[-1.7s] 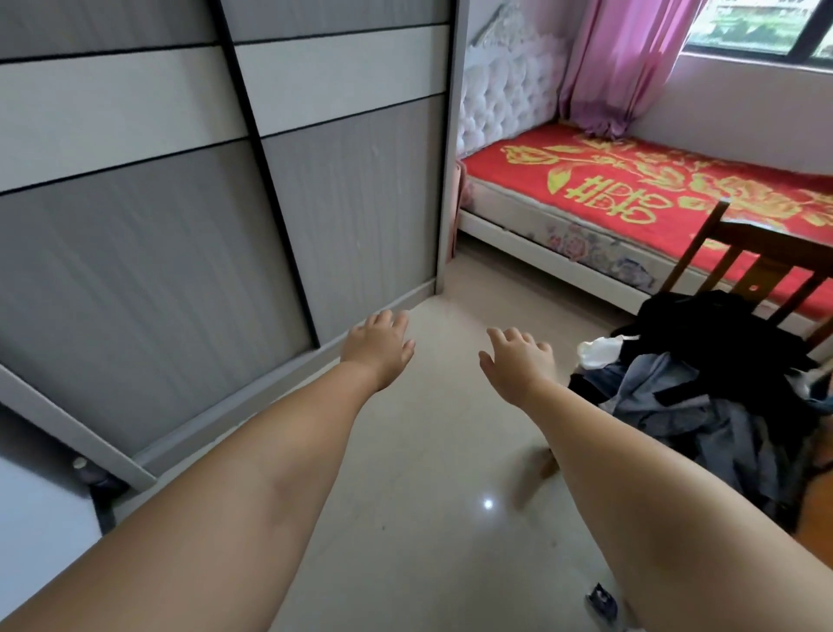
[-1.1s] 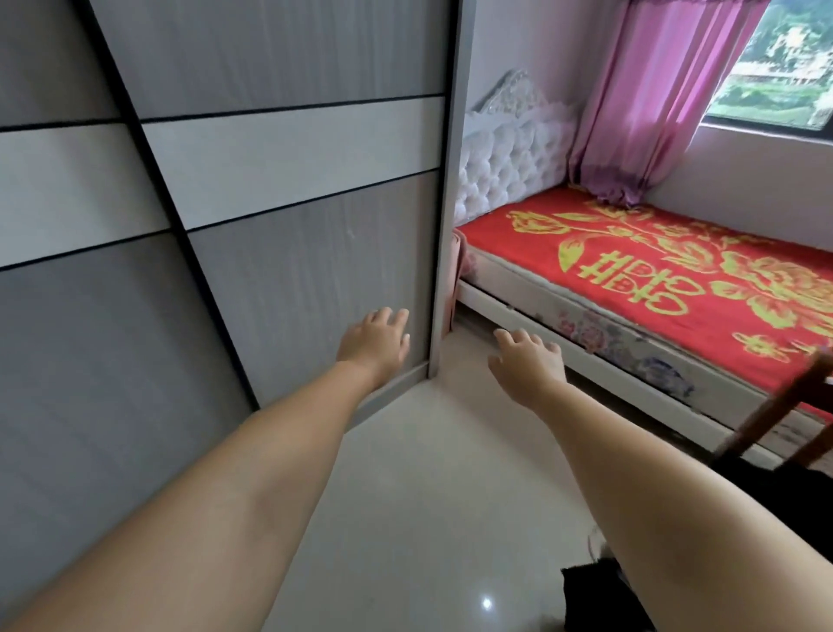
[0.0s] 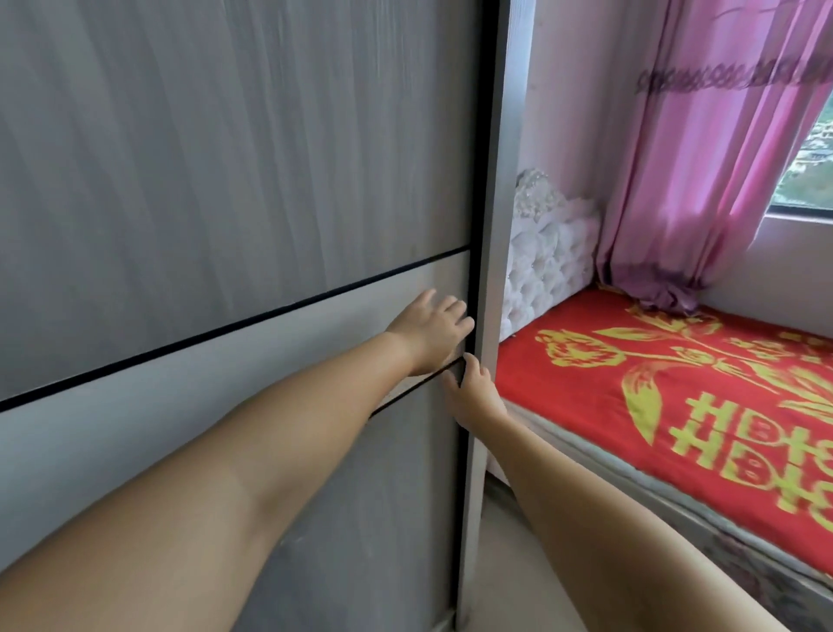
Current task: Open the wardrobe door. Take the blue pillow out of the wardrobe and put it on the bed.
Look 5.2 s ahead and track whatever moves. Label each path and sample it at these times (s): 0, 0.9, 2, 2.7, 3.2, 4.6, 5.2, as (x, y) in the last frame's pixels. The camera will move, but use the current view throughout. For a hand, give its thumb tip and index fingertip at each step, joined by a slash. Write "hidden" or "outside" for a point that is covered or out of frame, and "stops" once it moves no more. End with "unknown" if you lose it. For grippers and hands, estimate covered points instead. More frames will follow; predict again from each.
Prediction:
gray sliding wardrobe door with white stripe: (254, 358) (273, 351) outside hidden hidden hidden hidden
blue pillow with butterfly: hidden hidden outside outside outside outside (256, 498)
left hand: (450, 338)/(465, 315) (456, 315)/(466, 297) (143, 456)/(152, 461) outside outside (254, 549)/(251, 534) (240, 549)/(216, 525)
right hand: (444, 370)/(465, 354) (449, 349)/(459, 344) (159, 519)/(196, 507) outside outside (299, 509)/(296, 485) (285, 503)/(275, 481)

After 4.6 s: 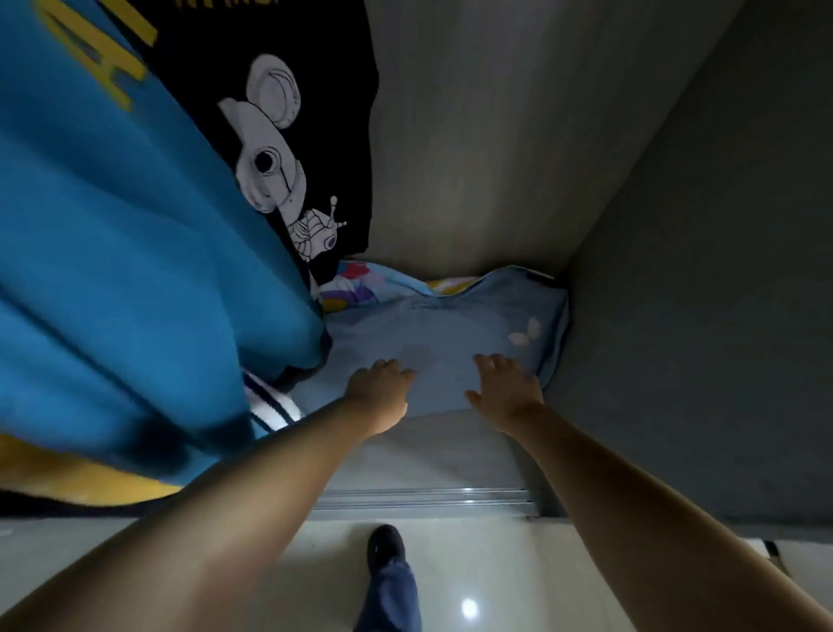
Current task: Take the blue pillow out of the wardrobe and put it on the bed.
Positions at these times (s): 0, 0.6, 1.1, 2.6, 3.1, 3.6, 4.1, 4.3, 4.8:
blue pillow with butterfly: (436, 349) (428, 340) (428, 357) (611, 622) outside outside outside outside outside
left hand: (403, 394)/(408, 371) (396, 338)/(387, 302) (393, 370)/(385, 338) (585, 498)/(606, 485) outside outside outside outside outside
right hand: (467, 388)/(477, 352) (451, 326)/(453, 298) (452, 358)/(454, 331) outside unknown

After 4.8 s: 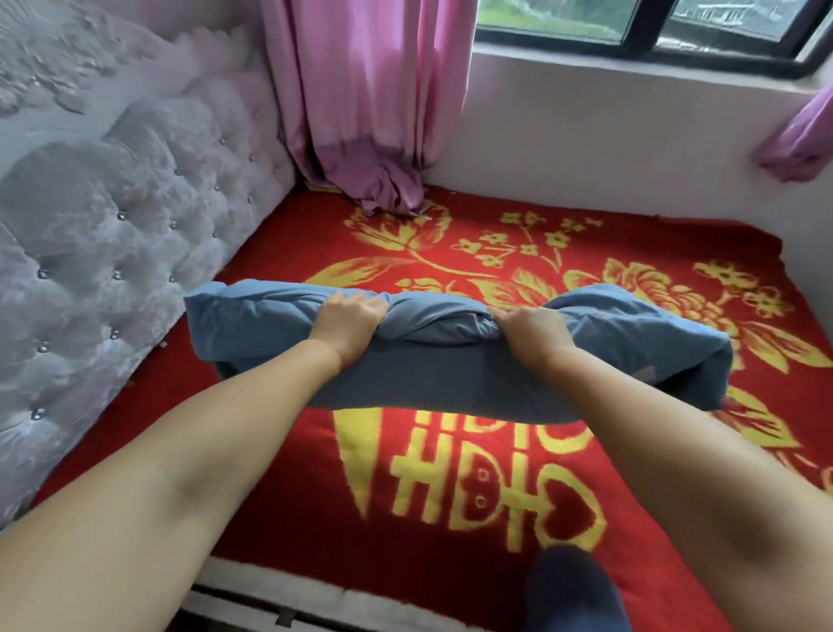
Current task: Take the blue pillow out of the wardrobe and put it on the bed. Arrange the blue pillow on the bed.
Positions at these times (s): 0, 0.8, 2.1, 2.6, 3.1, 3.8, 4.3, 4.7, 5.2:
blue pillow with butterfly: (442, 357) (442, 230) (347, 161) (341, 186) (330, 201) (329, 203) (341, 194) stops
left hand: (375, 308)/(383, 290) (397, 180)/(393, 182) (283, 132)/(290, 135) (302, 155)/(290, 162) (293, 200)/(270, 200) (292, 233)/(268, 245) (318, 239)/(304, 261) (307, 227)/(291, 246) (302, 187)/(277, 183)
right hand: (511, 320)/(493, 312) (480, 180)/(464, 179) (355, 98)/(349, 107) (330, 138)/(327, 137) (317, 176)/(307, 165) (333, 188)/(326, 178) (341, 201)/(331, 193) (335, 202)/(326, 194) (326, 167)/(325, 169)

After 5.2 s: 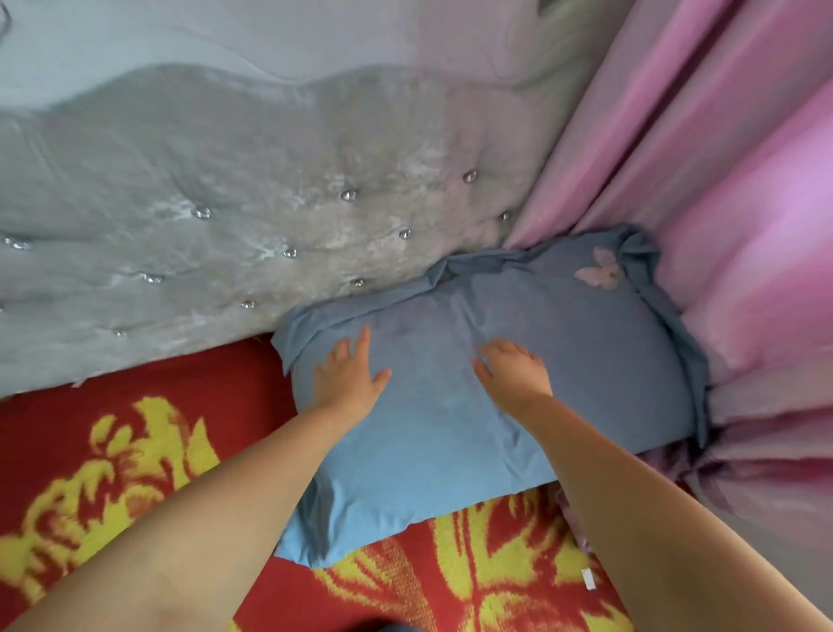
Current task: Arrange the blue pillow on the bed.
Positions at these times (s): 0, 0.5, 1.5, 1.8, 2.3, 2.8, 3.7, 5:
left hand: (386, 366)/(360, 323) (172, 329)/(194, 260) (328, 526)/(347, 357) (30, 557)/(57, 381) outside outside unknown
right hand: (476, 359)/(483, 347) (350, 327)/(373, 311) outside/(609, 501) outside/(293, 483) outside unknown

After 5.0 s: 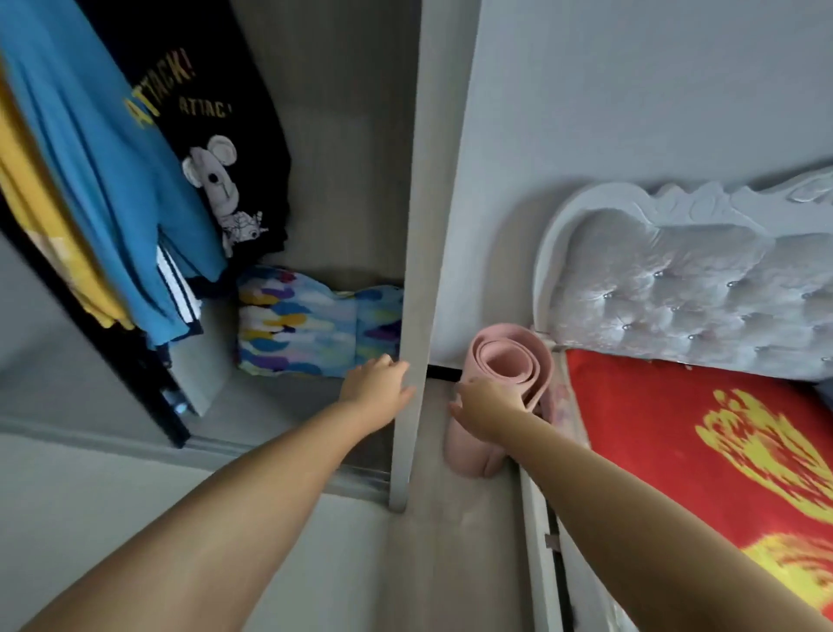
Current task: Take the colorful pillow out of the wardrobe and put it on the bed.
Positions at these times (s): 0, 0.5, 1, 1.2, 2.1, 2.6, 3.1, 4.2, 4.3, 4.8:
colorful patterned pillow: (325, 328) (325, 328) (325, 328) (325, 328) (323, 325) (313, 329) (313, 341) outside outside (721, 602)
left hand: (414, 382)/(405, 365) (224, 340)/(224, 325) (277, 295)/(276, 287) (284, 311)/(285, 302) (298, 310)/(300, 300) (289, 301)/(291, 303) (301, 301)/(304, 302) (422, 543)/(443, 531) (468, 556)/(488, 538) (725, 468)/(746, 481)
right hand: (448, 398)/(459, 391) (293, 349)/(309, 344) (317, 297)/(329, 296) (320, 312)/(328, 312) (340, 316)/(344, 303) (332, 318)/(334, 320) (336, 333)/(343, 337) outside outside outside

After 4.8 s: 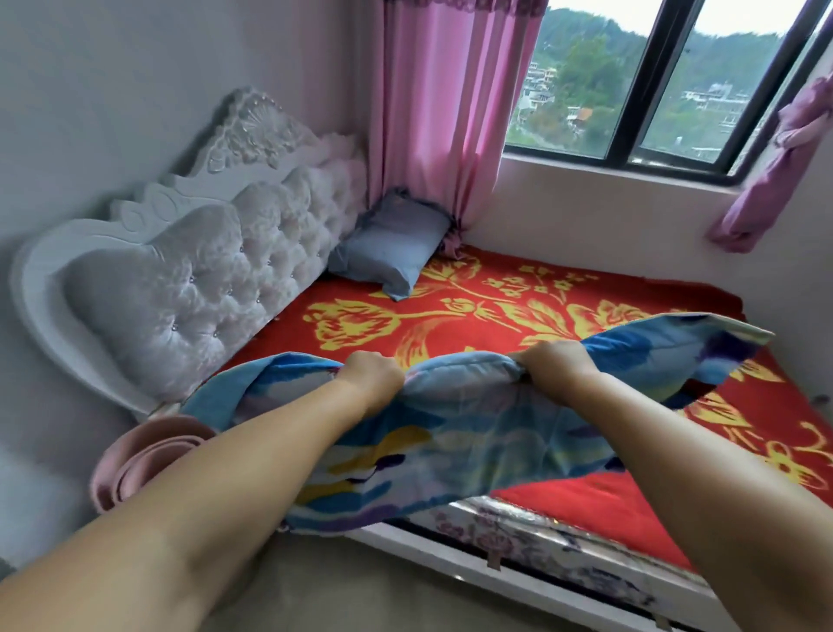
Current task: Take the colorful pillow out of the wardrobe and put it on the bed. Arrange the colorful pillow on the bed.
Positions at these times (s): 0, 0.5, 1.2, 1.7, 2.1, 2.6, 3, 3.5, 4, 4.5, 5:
colorful patterned pillow: (456, 430) (426, 326) (358, 332) (346, 357) (345, 339) (332, 332) (332, 328) (340, 319) stops
left hand: (390, 372)/(397, 365) (379, 284)/(373, 285) (322, 310)/(321, 312) (315, 332)/(300, 336) (321, 307)/(310, 309) (292, 320)/(279, 321) (281, 318)/(272, 314) (329, 256)/(328, 253) (355, 223)/(352, 219) (336, 239)/(329, 237) (255, 319)/(243, 319)
right hand: (518, 359)/(509, 365) (463, 265)/(461, 273) (381, 283)/(371, 278) (378, 359)/(399, 350) (386, 343)/(404, 351) (362, 335)/(385, 337) (360, 339)/(380, 340) (355, 270)/(361, 268) (388, 238)/(395, 232) (400, 238)/(401, 234) (322, 303)/(312, 294)

